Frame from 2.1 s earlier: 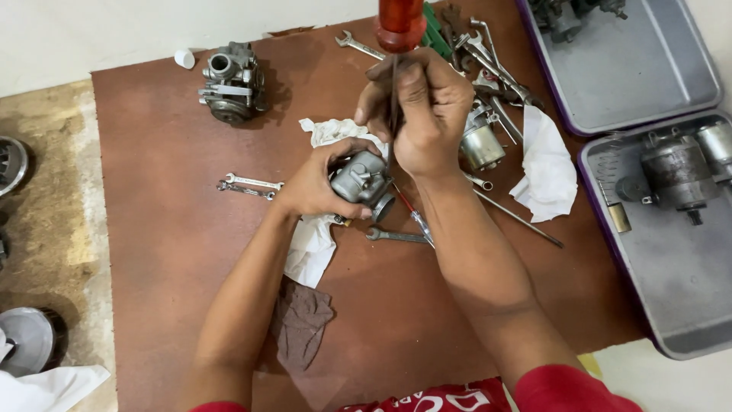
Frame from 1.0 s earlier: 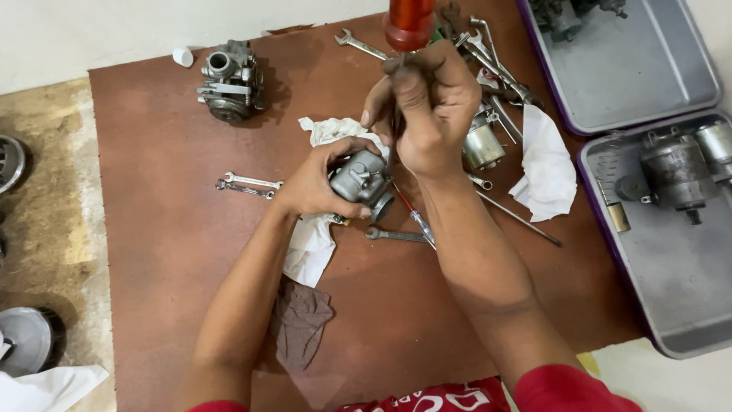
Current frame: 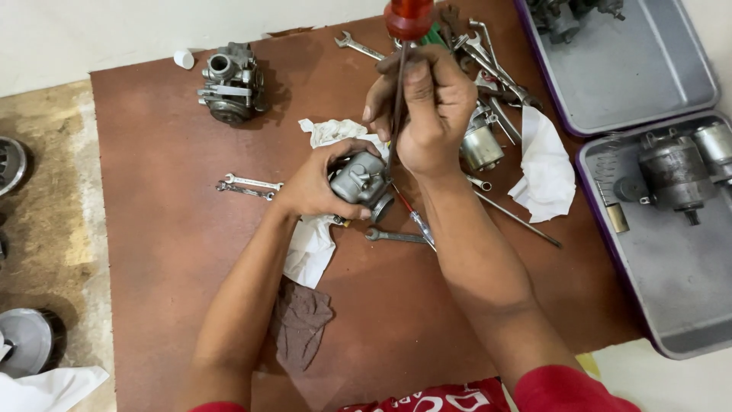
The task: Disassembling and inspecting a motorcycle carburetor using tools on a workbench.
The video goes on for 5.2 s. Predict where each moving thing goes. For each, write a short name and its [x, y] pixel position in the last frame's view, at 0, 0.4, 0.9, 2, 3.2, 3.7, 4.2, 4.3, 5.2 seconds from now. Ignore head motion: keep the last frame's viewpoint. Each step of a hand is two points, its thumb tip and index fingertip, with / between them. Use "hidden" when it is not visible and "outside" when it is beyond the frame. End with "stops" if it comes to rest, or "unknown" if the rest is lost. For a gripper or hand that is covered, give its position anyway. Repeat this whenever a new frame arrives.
silver carburetor with float bowl: [361, 183] [360, 183] [360, 183] [362, 183] [362, 182] [363, 180] [360, 173] [352, 165] [343, 160]
large screwdriver with red and black handle: [407, 34] [417, 33] [412, 34] [484, 36] hidden hidden [386, 184] [386, 184] hidden
left hand: [363, 217]/[376, 159] [361, 217]/[375, 159] [362, 217]/[375, 158] [362, 214]/[375, 158] [369, 216]/[377, 151] [370, 216]/[377, 150] [369, 191]/[368, 136] [352, 174]/[354, 125] [321, 136]/[343, 116]
right hand: [414, 66]/[386, 70] [417, 65]/[381, 69] [384, 80]/[417, 52] [480, 72]/[446, 66] [409, 183]/[403, 174] [402, 159]/[400, 152] [390, 203]/[388, 194] [386, 223]/[383, 213] [370, 213]/[384, 166]

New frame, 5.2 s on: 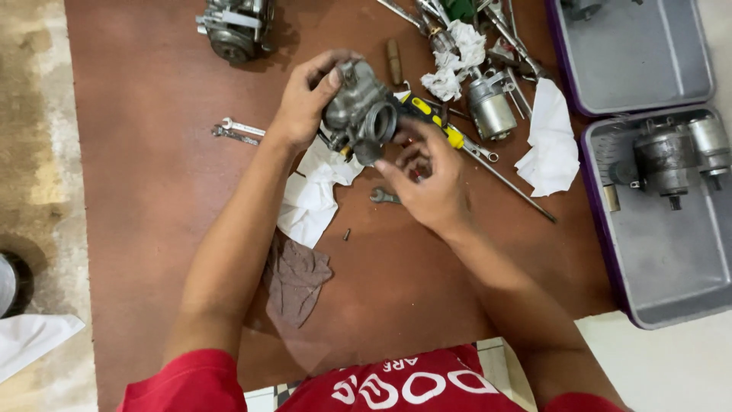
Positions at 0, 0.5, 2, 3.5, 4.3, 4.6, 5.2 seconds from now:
silver carburetor with float bowl: [358, 109] [360, 110] [361, 126] [356, 134] [358, 142] stops
large screwdriver with red and black handle: hidden hidden [461, 84] outside outside outside outside
left hand: [343, 76]/[360, 61] [346, 66]/[366, 68] [336, 93]/[378, 83] [326, 86]/[369, 77] [334, 93]/[355, 81] [334, 95]/[359, 78] [331, 101]/[364, 85]
right hand: [381, 168]/[404, 119] [378, 151]/[390, 114] [461, 104]/[456, 111] outside [368, 4]/outside [364, 14]/outside outside

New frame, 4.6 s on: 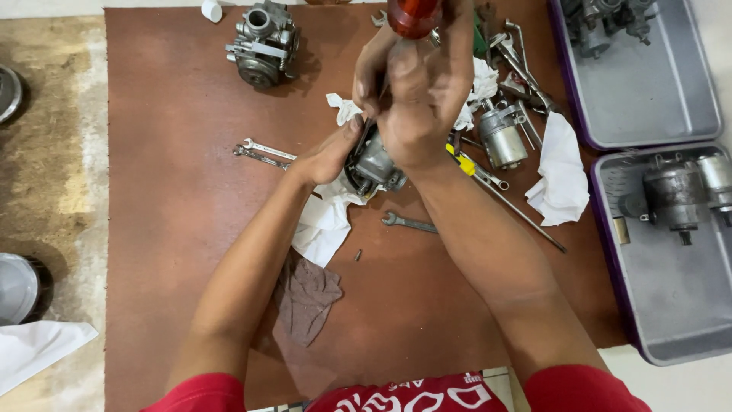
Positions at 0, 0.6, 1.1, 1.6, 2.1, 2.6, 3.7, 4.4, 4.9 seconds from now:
large screwdriver with red and black handle: [412, 25] [431, 22] [391, 38] [389, 49] [378, 42] [370, 47] [365, 65] [393, 80] [383, 91]
left hand: [356, 120]/[379, 103] [354, 126]/[384, 111] [355, 133]/[384, 108] [341, 125]/[396, 126] [341, 132]/[397, 129] [343, 139]/[392, 118] [347, 147]/[392, 137] [348, 149]/[400, 133] [340, 152]/[378, 85]
right hand: [397, 54]/outside [404, 23]/outside outside outside outside [394, 30]/outside [404, 18]/[390, 24] [432, 50]/outside [372, 72]/[368, 12]

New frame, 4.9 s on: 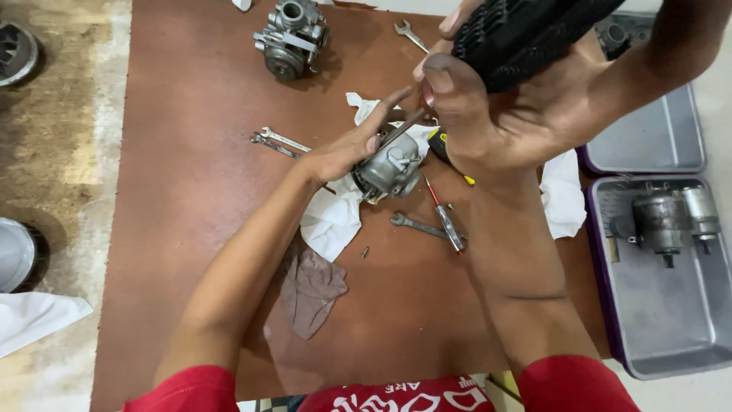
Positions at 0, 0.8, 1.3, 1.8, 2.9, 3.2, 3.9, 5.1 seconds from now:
silver carburetor with float bowl: [389, 167] [404, 155] [408, 153] [417, 150] [420, 149] [423, 153] [461, 178] [434, 147]
large screwdriver with red and black handle: [440, 94] [471, 65] [474, 59] [497, 75] [537, 102] [536, 125] [533, 136] hidden
white paper towel: [332, 223] [332, 223] [332, 223] [371, 232] [394, 231] stops
left hand: [376, 147]/[408, 92] [421, 172]/[419, 128] [397, 189]/[414, 130] [409, 200]/[420, 103] [424, 181]/[413, 118] [426, 188]/[413, 122] [458, 203]/[455, 145] [440, 178]/[416, 118]
right hand: [432, 75]/[443, 20] [456, 109]/[479, 85] [478, 134]/[507, 123] [504, 37]/[584, 14] [552, 61]/[584, 35] [593, 102]/[599, 66] [593, 129]/[542, 70] unknown

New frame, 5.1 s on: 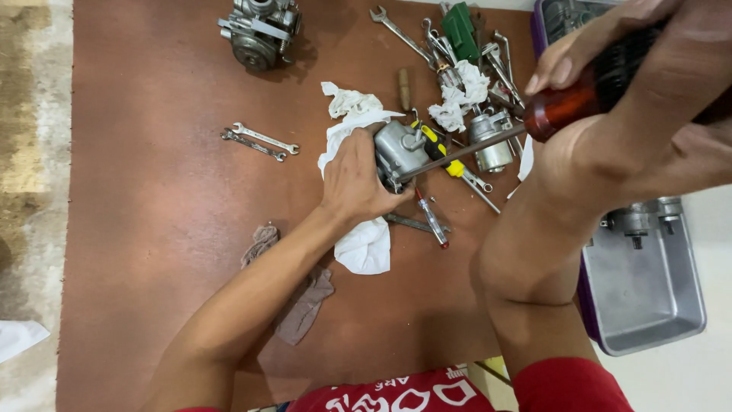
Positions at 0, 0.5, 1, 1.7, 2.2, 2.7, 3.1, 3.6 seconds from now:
silver carburetor with float bowl: [400, 152] [403, 152] [405, 156] [406, 159] [409, 159] stops
large screwdriver with red and black handle: hidden [551, 130] [548, 166] [513, 178] [500, 185] [526, 205] [540, 197] [520, 189]
left hand: [407, 184]/[382, 121] [408, 185]/[385, 122] [407, 188]/[391, 127] [408, 190]/[392, 130] [412, 190]/[393, 132] stops

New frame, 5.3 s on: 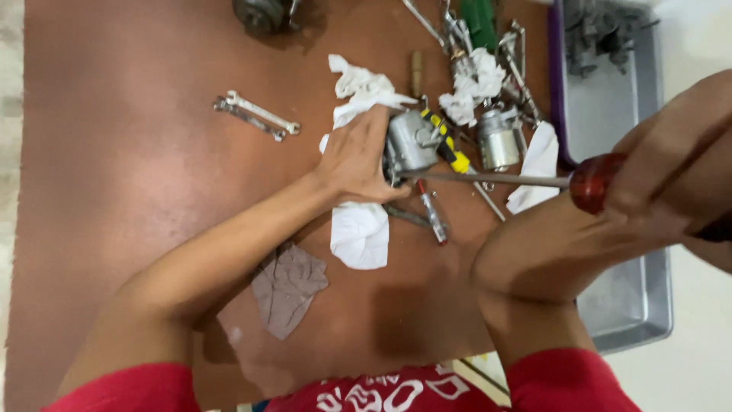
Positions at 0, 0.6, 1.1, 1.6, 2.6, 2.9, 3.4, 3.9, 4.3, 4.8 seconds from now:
large screwdriver with red and black handle: [590, 184] [589, 177] [590, 158] [597, 129] [589, 115] [590, 117] [593, 106] [586, 107] [585, 111] [644, 109]
left hand: [405, 183]/[393, 113] [406, 181]/[390, 116] [407, 182]/[391, 119] [407, 179]/[392, 115] [405, 179]/[390, 112] [404, 178]/[392, 112] [405, 177]/[391, 113] [403, 175]/[390, 114] [403, 173]/[392, 114] [402, 168]/[392, 105]
right hand: [620, 220]/[606, 209] [592, 210]/[658, 198] [643, 171]/[683, 117] [661, 141]/[692, 82] outside outside outside outside outside outside

